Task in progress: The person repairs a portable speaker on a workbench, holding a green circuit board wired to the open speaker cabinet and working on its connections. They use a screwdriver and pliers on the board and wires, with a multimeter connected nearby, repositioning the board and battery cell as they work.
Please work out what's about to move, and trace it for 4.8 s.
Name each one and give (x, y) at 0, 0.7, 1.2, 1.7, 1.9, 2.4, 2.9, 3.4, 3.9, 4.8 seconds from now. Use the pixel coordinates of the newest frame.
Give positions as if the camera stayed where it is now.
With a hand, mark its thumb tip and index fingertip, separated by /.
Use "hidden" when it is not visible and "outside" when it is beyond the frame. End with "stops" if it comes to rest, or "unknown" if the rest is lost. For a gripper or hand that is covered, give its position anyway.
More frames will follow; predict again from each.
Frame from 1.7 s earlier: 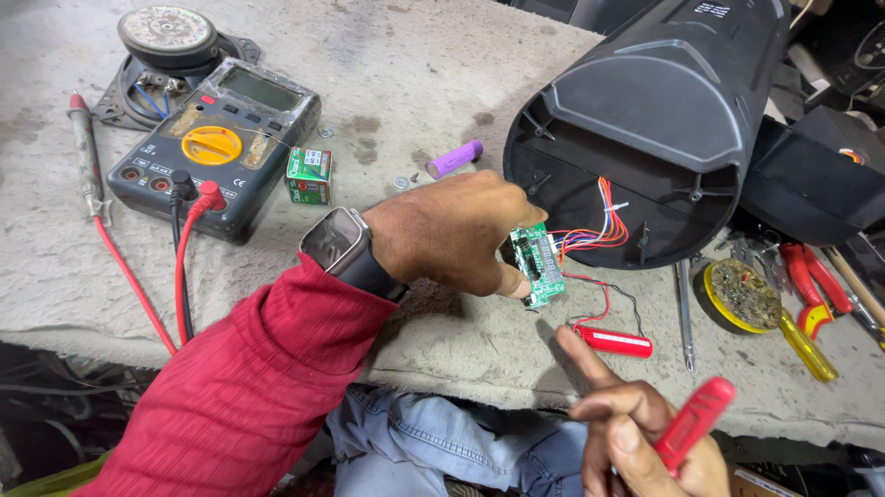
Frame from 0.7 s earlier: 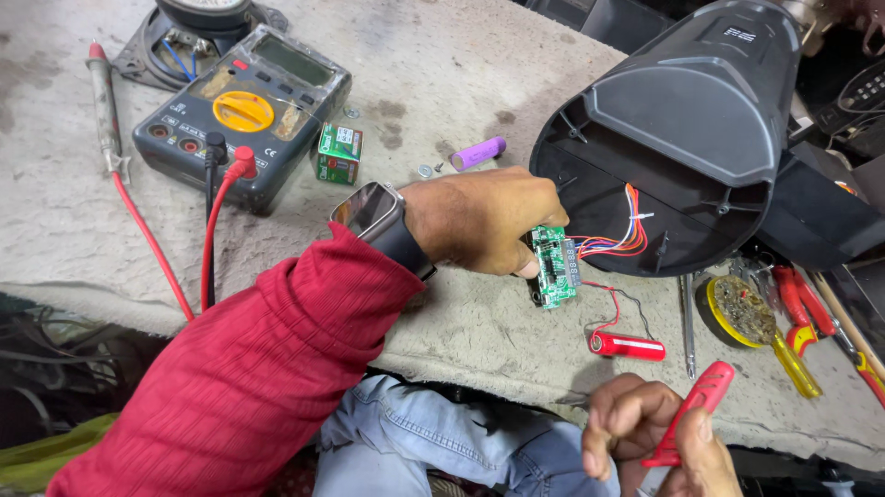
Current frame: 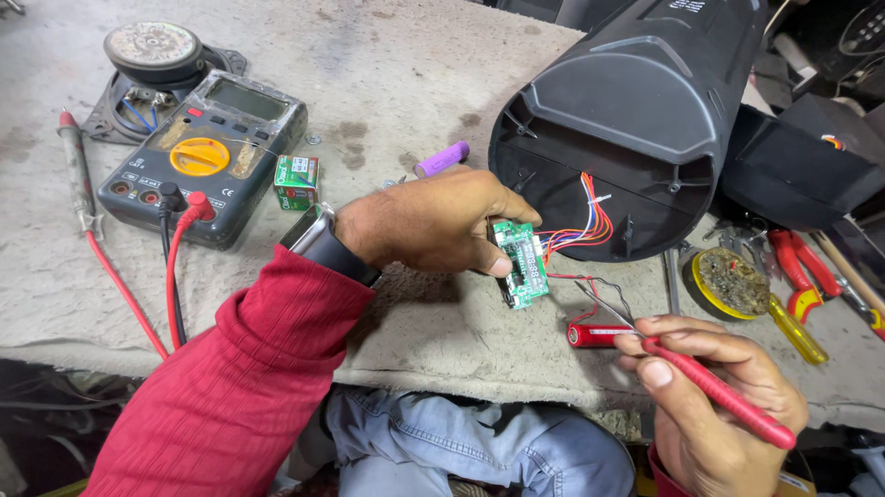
green circuit board with display: (519, 262) (525, 271) (524, 271) (524, 272) (524, 272) (509, 272) (490, 272) (538, 278) stops
red-handled blade tool: (680, 362) (626, 388) (613, 385) (612, 382) (612, 388) (602, 395) (615, 395) (633, 398) stops
left hand: (501, 277)/(534, 226) (511, 280)/(555, 240) (509, 283)/(556, 240) (510, 279)/(553, 237) (508, 280)/(554, 235) (489, 283)/(532, 234) (469, 282)/(510, 231) (520, 289)/(562, 239) stops
right hand: (655, 368)/(665, 350) (593, 390)/(610, 369) (580, 384)/(591, 363) (578, 381)/(591, 362) (580, 386)/(591, 367) (576, 387)/(594, 376) (596, 385)/(615, 377) (598, 387)/(618, 370) (598, 392)/(622, 378) (594, 390)/(618, 377)

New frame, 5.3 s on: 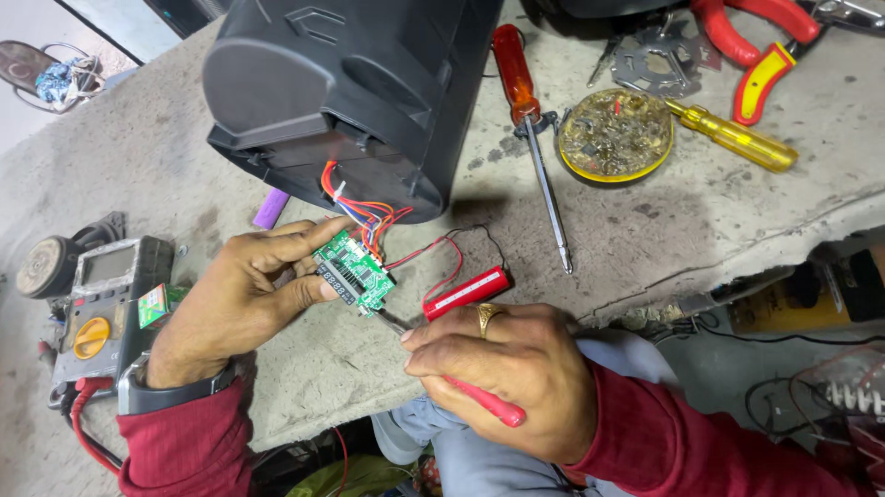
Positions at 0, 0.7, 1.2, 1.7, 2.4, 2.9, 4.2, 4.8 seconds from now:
green circuit board with display: (354, 272) (347, 278) (367, 258) (373, 250) (373, 252) (376, 250) (364, 264) (327, 279)
red-handled blade tool: (451, 374) (455, 390) (465, 355) (459, 356) (454, 365) (452, 367) (448, 377) (443, 402)
left hand: (338, 293)/(352, 219) (331, 299)/(343, 226) (352, 275)/(368, 205) (362, 268)/(373, 199) (360, 266)/(374, 200) (361, 265)/(376, 200) (350, 281)/(364, 208) (311, 291)/(328, 233)
right hand: (425, 376)/(422, 363) (430, 386)/(428, 374) (436, 355)/(433, 338) (434, 355)/(428, 341) (432, 360)/(420, 347) (429, 360)/(415, 347) (422, 365)/(414, 363) (432, 405)/(425, 392)

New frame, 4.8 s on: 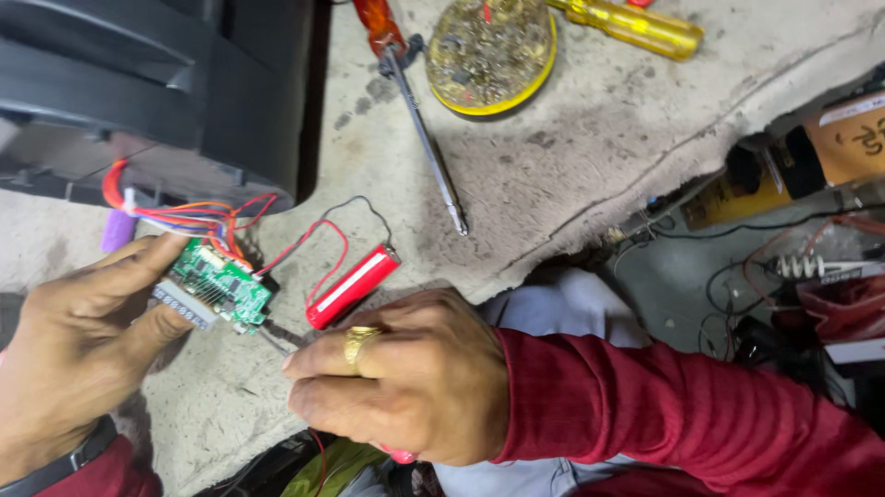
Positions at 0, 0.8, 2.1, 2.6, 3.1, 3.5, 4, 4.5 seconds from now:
green circuit board with display: (214, 286) (247, 256) (240, 254) (242, 255) (244, 256) (246, 253) (242, 242) (239, 240)
red-handled blade tool: (346, 407) (360, 367) (345, 369) (342, 372) (343, 373) (344, 372) (338, 361) (340, 357)
left hand: (197, 304)/(199, 232) (240, 282)/(226, 187) (232, 278)/(216, 193) (225, 278)/(219, 191) (227, 281)/(215, 189) (229, 280)/(219, 190) (233, 264)/(220, 182) (230, 262)/(216, 181)
right hand: (332, 414)/(319, 402) (331, 359)/(314, 358) (324, 361)/(291, 358) (320, 359)/(287, 363) (320, 361)/(288, 365) (321, 362)/(291, 364) (317, 353)/(290, 351) (323, 353)/(301, 349)

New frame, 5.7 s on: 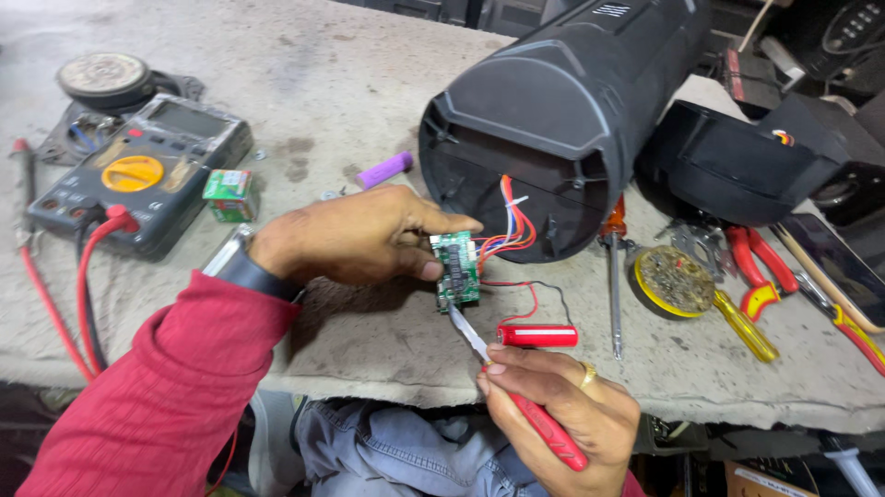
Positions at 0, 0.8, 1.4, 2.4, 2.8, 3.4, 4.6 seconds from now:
green circuit board with display: (455, 269) (420, 278) (456, 278) (440, 273) (430, 273) (428, 271) (434, 266)
red-handled blade tool: (514, 392) (502, 413) (526, 415) (532, 411) (643, 410) (681, 294) (628, 310)
left hand: (436, 273)/(481, 233) (402, 288)/(441, 240) (427, 323)/(475, 231) (423, 315)/(437, 268) (414, 324)/(424, 275) (416, 323)/(422, 273) (419, 318)/(415, 258)
right hand: (489, 383)/(499, 367) (476, 399)/(496, 390) (490, 395)/(514, 387) (499, 396)/(517, 382) (631, 403)/(635, 399) (653, 289)/(663, 279) (610, 307)/(606, 282)

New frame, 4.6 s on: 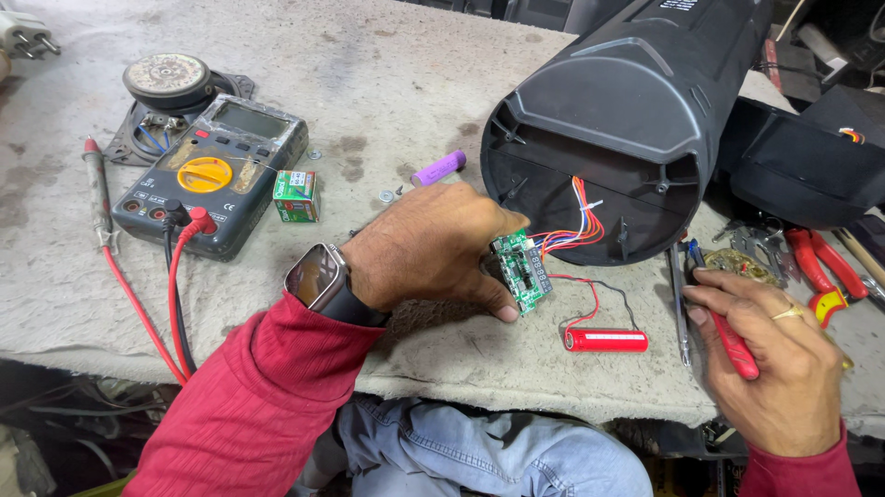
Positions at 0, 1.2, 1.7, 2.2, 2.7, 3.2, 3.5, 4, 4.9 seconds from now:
red-handled blade tool: (719, 318) (713, 318) (730, 319) (747, 320) (718, 314) (722, 314) (721, 314) (720, 314) (713, 310)
left hand: (507, 322)/(501, 262) (513, 325)/(512, 258) (513, 325)/(514, 263) (503, 325)/(514, 253) (501, 322)/(518, 251) (506, 322)/(539, 246) (504, 320)/(528, 255) (514, 339)/(524, 217) (513, 241)/(527, 231)
right hand: (697, 314)/(695, 288) (692, 316)/(691, 287) (694, 316)/(707, 286) (705, 316)/(735, 287) (691, 315)/(712, 284) stops

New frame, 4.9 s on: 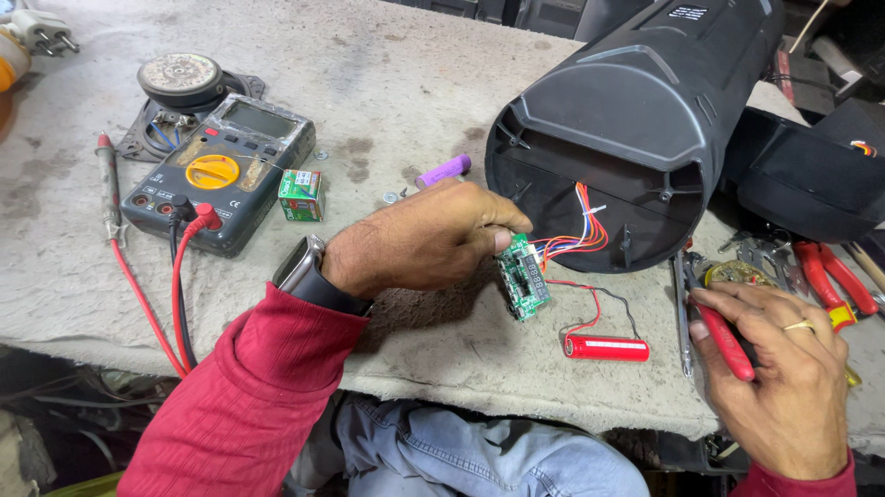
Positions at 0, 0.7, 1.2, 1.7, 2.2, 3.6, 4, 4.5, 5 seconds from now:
green circuit board with display: (523, 277) (524, 278) (523, 278) (524, 277) (526, 281) (522, 265) (527, 261) (533, 264) (536, 263)
red-handled blade tool: (714, 322) (760, 326) (768, 324) (775, 327) (774, 320) (779, 320) (803, 336) (829, 357) (837, 364)
left hand: (510, 245)/(525, 236) (509, 242)/(527, 232) (511, 243)/(536, 233) (509, 242)/(532, 234) (507, 248)/(514, 249) (511, 236)/(524, 235) (515, 231)/(528, 225) (520, 244)/(544, 230) (507, 281)/(554, 232)
right hand: (701, 326)/(707, 298) (721, 320)/(746, 299) (738, 321)/(761, 298) (745, 325)/(769, 294) (741, 333)/(769, 299) (749, 329)/(784, 306) (777, 351)/(815, 339) (856, 391)/(845, 380) (837, 389)/(847, 374)

